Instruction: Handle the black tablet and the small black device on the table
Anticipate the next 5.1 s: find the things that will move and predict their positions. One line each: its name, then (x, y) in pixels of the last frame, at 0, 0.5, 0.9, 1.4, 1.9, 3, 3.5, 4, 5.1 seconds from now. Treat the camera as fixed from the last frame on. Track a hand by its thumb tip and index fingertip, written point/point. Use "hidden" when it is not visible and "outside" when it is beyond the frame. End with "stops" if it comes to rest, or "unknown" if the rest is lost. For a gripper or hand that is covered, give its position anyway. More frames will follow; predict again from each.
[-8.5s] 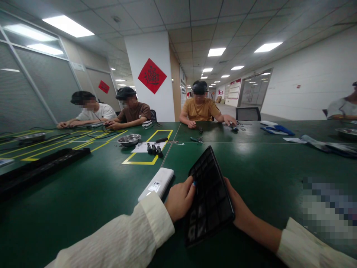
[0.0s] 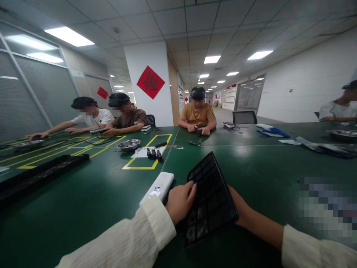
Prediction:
right hand: (213, 197)/(206, 193) (210, 212)/(205, 199) unknown

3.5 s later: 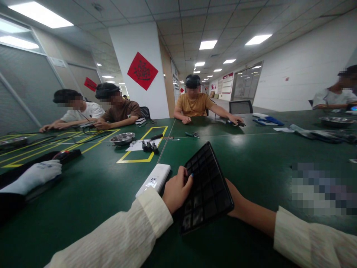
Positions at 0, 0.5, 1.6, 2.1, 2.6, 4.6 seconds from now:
left hand: (191, 175)/(189, 179) (190, 177)/(190, 179) (193, 175)/(189, 190) (191, 176)/(191, 182) (193, 175)/(188, 191) (185, 185)/(184, 192)
right hand: (206, 195)/(202, 190) (208, 197)/(204, 192) (207, 200)/(205, 195) (207, 196)/(203, 191) (207, 196)/(205, 194) (210, 170)/(210, 164)

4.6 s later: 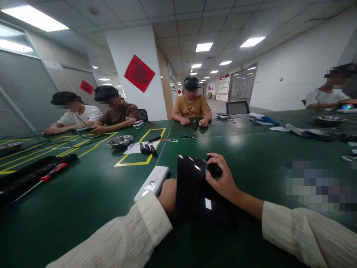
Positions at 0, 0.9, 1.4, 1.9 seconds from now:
black tablet: (200, 192) (196, 193) (206, 185) (231, 166)
small black clamp device: (214, 169) (200, 170) (207, 164) (229, 152)
left hand: (184, 187)/(183, 194) (170, 173)/(170, 177) (172, 176)/(173, 177) (172, 176)/(173, 177)
right hand: (208, 171)/(208, 165) (199, 183)/(199, 161) (186, 215)/(182, 204) (209, 175)/(210, 163)

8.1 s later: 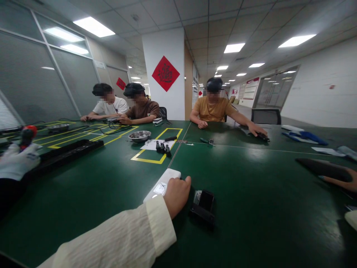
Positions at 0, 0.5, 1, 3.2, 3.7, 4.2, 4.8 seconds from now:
black tablet: hidden hidden (330, 166) (248, 230) stops

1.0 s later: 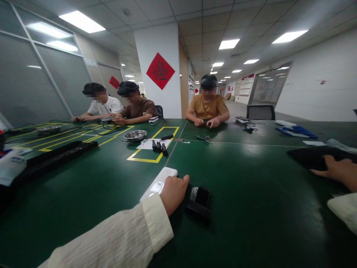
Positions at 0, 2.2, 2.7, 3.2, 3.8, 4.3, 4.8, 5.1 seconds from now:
black tablet: (319, 159) (241, 223) stops
small black clamp device: (199, 203) (199, 203) (199, 203) (199, 203) (199, 203) (192, 203) (191, 204) (211, 194)
right hand: (310, 164)/(326, 161) (318, 166)/(318, 163) (320, 172)/(323, 178) unknown

